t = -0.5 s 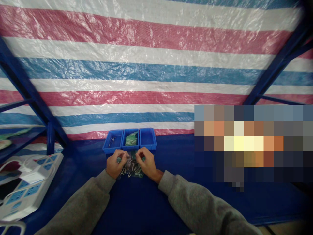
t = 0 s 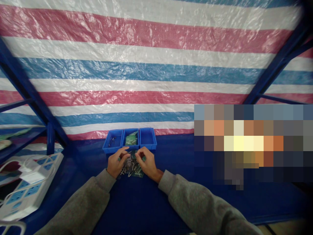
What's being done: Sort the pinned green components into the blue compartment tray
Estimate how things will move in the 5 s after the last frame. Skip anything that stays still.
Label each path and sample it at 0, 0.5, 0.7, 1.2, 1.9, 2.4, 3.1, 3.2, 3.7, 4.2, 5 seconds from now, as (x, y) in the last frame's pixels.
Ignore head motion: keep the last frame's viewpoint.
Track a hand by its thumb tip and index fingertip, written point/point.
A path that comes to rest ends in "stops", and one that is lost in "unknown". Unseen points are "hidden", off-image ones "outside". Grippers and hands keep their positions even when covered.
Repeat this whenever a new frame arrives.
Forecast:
small pale paper clip: (131, 155) (131, 157) (132, 154) (132, 152) (132, 154) (132, 151) (132, 152) (131, 154) (131, 155) (119, 139) hidden
left hand: (128, 154)/(128, 148) (129, 155)/(128, 147) (129, 155)/(129, 149) (127, 154)/(128, 153) (128, 155)/(129, 158) (126, 154)/(130, 150) (127, 154)/(130, 152) (127, 154)/(128, 151) (128, 155)/(129, 150) (116, 145)/(118, 142) (128, 156)/(127, 154)

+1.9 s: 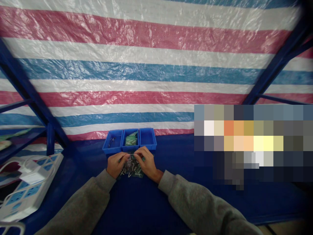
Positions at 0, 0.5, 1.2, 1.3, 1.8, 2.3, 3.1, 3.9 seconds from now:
small pale paper clip: (132, 154) (132, 151) (132, 152) (131, 154) (131, 156) (119, 139) hidden hidden
left hand: (128, 155)/(129, 158) (126, 155)/(130, 151) (127, 155)/(130, 153) (127, 154)/(128, 151) (128, 155)/(129, 151) (116, 145)/(118, 142) (128, 156)/(127, 154) (130, 159)/(130, 157)

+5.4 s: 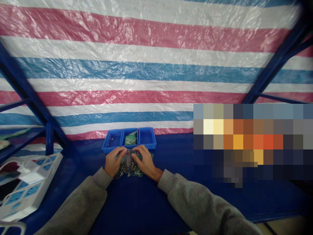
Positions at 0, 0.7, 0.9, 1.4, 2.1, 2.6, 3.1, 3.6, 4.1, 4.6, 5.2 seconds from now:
left hand: (125, 151)/(127, 151) (129, 154)/(129, 153) (128, 152)/(128, 150) (126, 150)/(127, 151) (131, 156)/(132, 155) (130, 154)/(132, 154) (128, 154)/(128, 156) (128, 152)/(129, 155) (128, 151)/(128, 147) (129, 154)/(130, 154) (127, 152)/(129, 153)
right hand: (133, 155)/(133, 151) (136, 154)/(133, 150) (137, 154)/(133, 149) (135, 156)/(132, 152) (136, 154)/(134, 154) (136, 154)/(134, 155) (134, 156)/(133, 158) (136, 155)/(133, 150) (133, 157)/(132, 156) stops

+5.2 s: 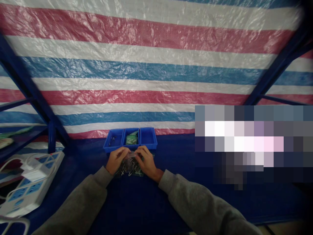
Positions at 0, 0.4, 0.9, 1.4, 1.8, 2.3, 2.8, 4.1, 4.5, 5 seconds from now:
small grey-purple plastic packet: (132, 155) (133, 152) (133, 150) (133, 152) (132, 151) (140, 140) hidden (147, 140) stops
left hand: (128, 151)/(130, 153) (131, 154)/(131, 153) (130, 152)/(130, 147) (131, 154)/(131, 153) (129, 152)/(128, 149) (126, 149)/(127, 143) (126, 150)/(128, 148) (129, 153)/(129, 149) (129, 153)/(127, 154) (131, 154)/(130, 152)
right hand: (136, 155)/(134, 155) (137, 154)/(134, 151) (137, 154)/(133, 152) (137, 154)/(135, 154) (136, 155)/(132, 153) (144, 142)/(142, 144) (137, 149)/(138, 148) (139, 150)/(137, 151) (136, 153)/(136, 154) (137, 152)/(137, 156)

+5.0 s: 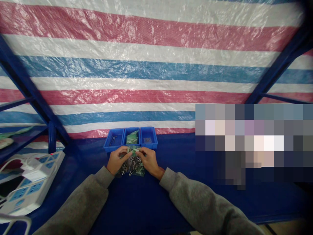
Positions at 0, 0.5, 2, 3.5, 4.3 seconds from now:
right hand: (137, 152)/(138, 156) (140, 151)/(134, 149) (140, 152)/(138, 144) (138, 152)/(136, 152) (139, 153)/(135, 151)

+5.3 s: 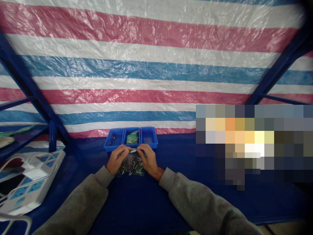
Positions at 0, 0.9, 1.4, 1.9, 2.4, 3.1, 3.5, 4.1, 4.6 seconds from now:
left hand: (129, 151)/(132, 151) (131, 154)/(131, 152) (130, 152)/(128, 144) (131, 153)/(131, 151) (130, 151)/(129, 144) (131, 153)/(131, 151) (130, 151)/(129, 146) (131, 151)/(128, 143) (132, 153)/(130, 148)

